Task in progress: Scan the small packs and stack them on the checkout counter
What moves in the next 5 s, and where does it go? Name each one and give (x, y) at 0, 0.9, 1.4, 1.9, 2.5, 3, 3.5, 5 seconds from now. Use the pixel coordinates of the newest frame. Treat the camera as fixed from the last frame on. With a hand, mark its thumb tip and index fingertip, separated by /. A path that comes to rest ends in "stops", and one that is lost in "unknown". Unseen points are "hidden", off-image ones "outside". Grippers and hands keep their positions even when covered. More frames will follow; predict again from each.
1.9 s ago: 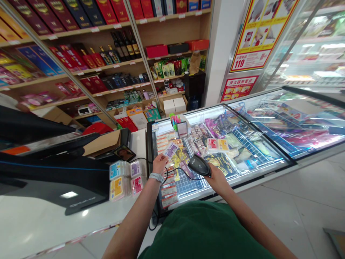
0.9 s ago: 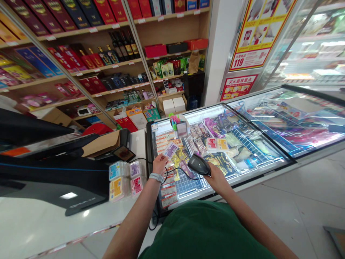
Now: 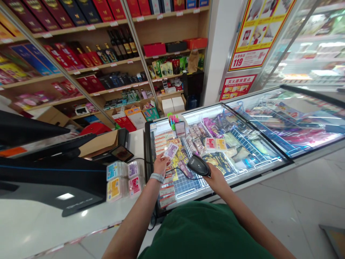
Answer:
black handheld barcode scanner: (198, 166) (209, 168) (213, 167) (215, 167) (213, 167) (209, 167) (203, 167) (197, 166)
small clear pack with purple label: (171, 151) (194, 148) (206, 142) (210, 141) stops
left hand: (170, 157)/(166, 153) (193, 153)/(189, 153) (205, 148)/(200, 147) (208, 148)/(206, 146) unknown
right hand: (205, 174)/(202, 167) (215, 178)/(211, 168) (220, 177)/(217, 169) (220, 177)/(217, 168) (219, 177)/(216, 169) (216, 177)/(212, 170) (209, 176)/(206, 169) (203, 176)/(200, 168)

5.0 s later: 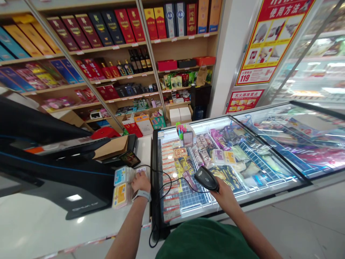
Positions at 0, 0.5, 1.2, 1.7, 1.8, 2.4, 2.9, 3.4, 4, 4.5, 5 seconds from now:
black handheld barcode scanner: (206, 178) (207, 179) (209, 179) (208, 179) (208, 179) (207, 179) (207, 179) (209, 178) (209, 176) (204, 168) (205, 170)
small clear pack with purple label: (141, 171) (142, 170) (164, 177) (167, 178) (167, 178) (167, 177) (170, 178) (170, 170) (170, 160) (174, 154) (176, 153)
left hand: (147, 178)/(143, 174) (145, 176)/(145, 171) (156, 177)/(162, 174) (163, 176)/(167, 174) unknown
right hand: (213, 189)/(210, 180) (213, 190)/(210, 180) (215, 189)/(211, 180) (215, 190)/(211, 180) (215, 190)/(211, 180) (214, 189)/(210, 180) (214, 189)/(211, 181) (214, 187)/(211, 180) (214, 185)/(212, 178) (211, 178)/(208, 169) (212, 180)/(209, 171)

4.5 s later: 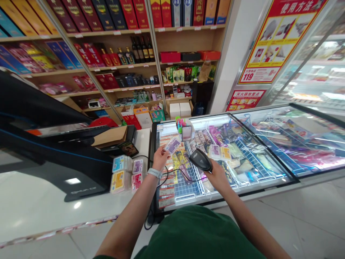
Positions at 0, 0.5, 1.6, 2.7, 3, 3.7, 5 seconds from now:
black handheld barcode scanner: (201, 160) (201, 162) (201, 163) (200, 164) (200, 164) (201, 164) (212, 170)
small clear pack with purple label: (172, 145) (175, 145) (175, 146) (175, 147) (175, 147) (176, 147) (193, 155)
left hand: (171, 151)/(168, 145) (172, 151)/(170, 144) (172, 151)/(170, 146) (172, 152)/(171, 146) (173, 152)/(171, 146) (173, 153)/(171, 148) (193, 160)/(190, 158)
right hand: (206, 169)/(204, 161) (207, 171)/(204, 164) (207, 173)/(204, 166) (205, 172)/(203, 165) (205, 173)/(203, 165) (206, 173)/(204, 165) (217, 181)/(213, 171)

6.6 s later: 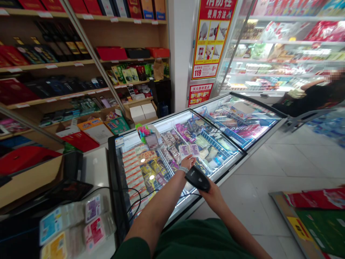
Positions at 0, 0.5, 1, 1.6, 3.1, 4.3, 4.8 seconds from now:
black handheld barcode scanner: (197, 179) (195, 179) (190, 179) (183, 180) (182, 180) (179, 185) (179, 185)
small clear pack with purple label: (93, 208) (93, 208) (93, 208) (93, 208) (90, 203) (131, 200) (132, 199)
left hand: (195, 157)/(192, 155) (192, 160)/(190, 157) (179, 170)/(178, 166) (158, 186)/(160, 180) (94, 213)/(94, 204) (131, 206)/(137, 198) (132, 210)/(126, 199)
right hand: (200, 189)/(197, 180) (199, 189)/(195, 179) (193, 189)/(191, 178) (187, 189)/(185, 180) (186, 187)/(184, 178) (185, 195)/(181, 184) (184, 194)/(181, 186)

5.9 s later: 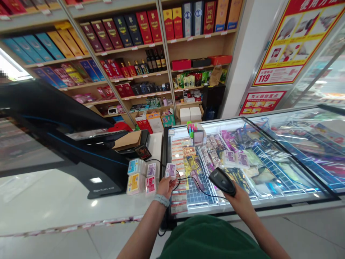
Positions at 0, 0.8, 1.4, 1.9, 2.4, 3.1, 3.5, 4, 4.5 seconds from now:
black handheld barcode scanner: (222, 181) (223, 175) (217, 176) stops
small clear pack with purple label: (170, 171) (184, 157) (185, 157) (184, 157) stops
left hand: (172, 176)/(171, 175) (182, 163)/(181, 162) (183, 162)/(181, 158) (182, 162)/(179, 158) (181, 162)/(179, 159) stops
right hand: (226, 191)/(224, 183) (227, 185)/(225, 177) (222, 186)/(219, 176) (221, 188)/(218, 178) stops

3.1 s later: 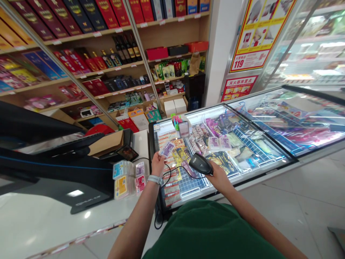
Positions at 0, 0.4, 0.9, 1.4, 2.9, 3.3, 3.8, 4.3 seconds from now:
black handheld barcode scanner: (201, 164) (201, 164) (201, 165) (201, 165) (205, 165) (211, 165) (219, 164) (221, 164)
small clear pack with purple label: (168, 150) (168, 149) (168, 149) (168, 149) (176, 150) (191, 145) (206, 142) (211, 141)
left hand: (165, 156)/(163, 153) (165, 156)/(163, 153) (165, 156)/(163, 152) (165, 156)/(164, 152) (177, 156)/(175, 155) (192, 151)/(189, 150) (207, 148)/(205, 147) (212, 147)/(207, 145)
right hand: (206, 172)/(203, 165) (207, 173)/(204, 165) (208, 173)/(204, 165) (208, 173)/(205, 165) (212, 173)/(208, 165) (218, 174)/(214, 166) (225, 175)/(221, 166) (227, 174)/(224, 165)

